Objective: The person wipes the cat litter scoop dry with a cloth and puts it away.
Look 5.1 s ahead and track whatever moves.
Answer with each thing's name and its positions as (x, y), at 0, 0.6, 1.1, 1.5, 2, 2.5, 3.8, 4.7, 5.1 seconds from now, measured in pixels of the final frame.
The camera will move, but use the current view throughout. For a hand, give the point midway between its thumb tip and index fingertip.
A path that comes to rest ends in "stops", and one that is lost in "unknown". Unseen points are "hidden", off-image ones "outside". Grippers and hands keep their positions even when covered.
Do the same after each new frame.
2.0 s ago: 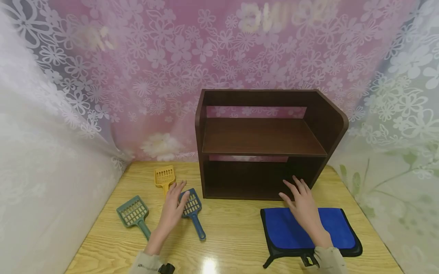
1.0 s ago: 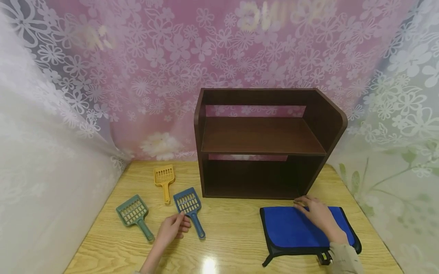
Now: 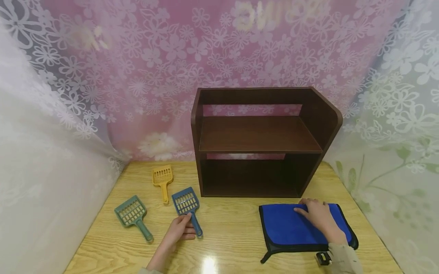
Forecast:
blue litter scoop: (189, 208) (186, 208) (185, 208) (185, 208) (185, 208) (185, 208) (184, 215) (201, 217) (212, 210)
blue cloth with black trim: (307, 228) (305, 225) (297, 215) (295, 216) (289, 213) (288, 209) (296, 207) (295, 208) (290, 205)
left hand: (198, 216) (195, 213) (194, 212) (193, 212) (194, 212) (191, 212) (186, 222) (202, 223) (213, 215)
right hand: (301, 208) (302, 206) (302, 198) (301, 192) (297, 190) (298, 187) (286, 186) (279, 186) (273, 183)

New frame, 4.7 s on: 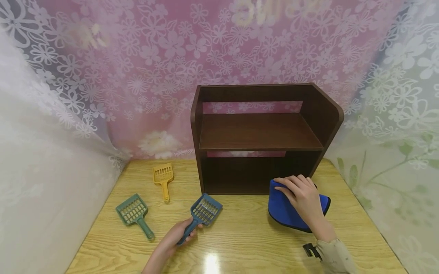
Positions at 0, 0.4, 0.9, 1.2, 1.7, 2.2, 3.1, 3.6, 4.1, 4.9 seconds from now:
blue litter scoop: (202, 215) (212, 208) (229, 204) (234, 203) (233, 199) (234, 200) (237, 201) (232, 199) stops
blue cloth with black trim: (296, 205) (291, 202) (284, 192) (272, 194) (258, 190) (257, 191) (265, 190) (255, 188) (256, 187) (269, 199)
left hand: (203, 221) (214, 213) (229, 210) (235, 210) (235, 204) (237, 205) (239, 206) (235, 203) stops
right hand: (280, 184) (274, 181) (267, 171) (253, 175) (239, 189) (238, 196) (248, 184) (239, 196) (245, 200) (259, 189)

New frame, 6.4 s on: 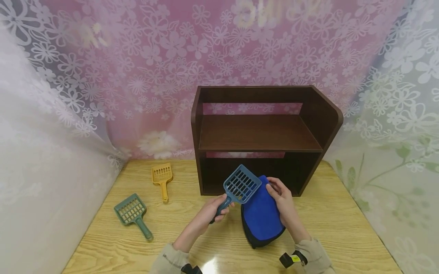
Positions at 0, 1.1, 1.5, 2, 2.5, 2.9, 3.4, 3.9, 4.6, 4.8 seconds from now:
blue litter scoop: (236, 192) (244, 211) (245, 213) (250, 213) (243, 207) (237, 195) (236, 187) (232, 183) (235, 186) (236, 188)
blue cloth with black trim: (262, 212) (270, 212) (269, 213) (252, 220) (265, 212) (264, 209) (249, 211) (241, 223) (249, 211) (255, 207)
left hand: (235, 199) (239, 216) (239, 215) (243, 215) (237, 210) (233, 201) (235, 195) (232, 191) (234, 195) (234, 196)
right hand: (270, 181) (268, 181) (260, 187) (254, 190) (264, 181) (268, 178) (266, 181) (252, 192) (262, 182) (268, 180)

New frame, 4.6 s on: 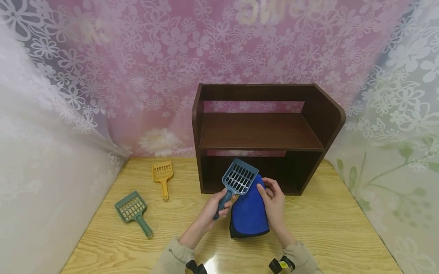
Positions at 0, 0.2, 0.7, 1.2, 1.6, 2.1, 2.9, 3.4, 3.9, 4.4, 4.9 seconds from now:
blue litter scoop: (236, 184) (236, 186) (240, 193) (241, 198) (237, 194) (235, 187) (232, 150) (229, 130) (229, 123) stops
blue cloth with black trim: (250, 209) (256, 206) (259, 208) (264, 203) (274, 202) (277, 206) (278, 207) (277, 208) (277, 209) (276, 209) (274, 210)
left hand: (235, 193) (235, 195) (236, 201) (235, 203) (233, 199) (231, 195) (230, 159) (232, 138) (234, 126) (234, 126) (235, 134)

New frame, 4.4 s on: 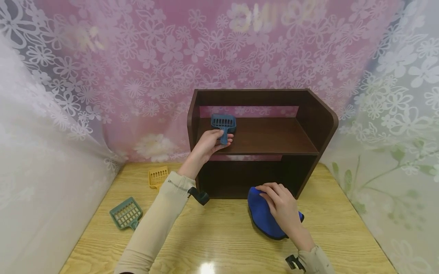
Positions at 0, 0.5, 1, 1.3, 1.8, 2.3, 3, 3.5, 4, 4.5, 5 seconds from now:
yellow litter scoop: (159, 181) (159, 181) (159, 181) (159, 181) (159, 181) (159, 181) (159, 181) (159, 181) (160, 183) (160, 187) (166, 187)
left hand: (229, 131) (230, 139) (228, 133) (227, 133) (196, 146) (170, 164) (155, 185) (163, 188) (167, 187) (164, 188) (168, 192)

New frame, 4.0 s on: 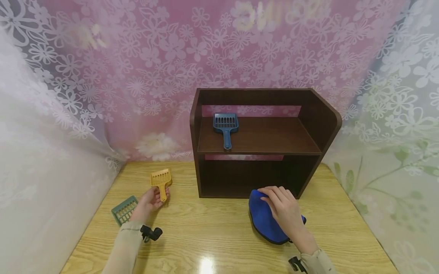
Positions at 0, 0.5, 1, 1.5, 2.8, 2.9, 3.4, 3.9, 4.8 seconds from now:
blue cloth with black trim: (273, 217) (273, 218) (271, 216) (270, 217) (273, 212) (274, 210) (271, 196) (255, 190) (256, 187)
yellow litter scoop: (162, 183) (163, 186) (168, 186) (176, 194) (202, 203) (206, 202) (227, 199) (231, 198) (236, 196)
left hand: (169, 186) (165, 187) (170, 192) (174, 200) (199, 209) (203, 207) (222, 204) (232, 201) (238, 199)
right hand: (264, 193) (264, 194) (263, 192) (261, 192) (263, 188) (264, 187) (263, 172) (240, 187) (241, 189)

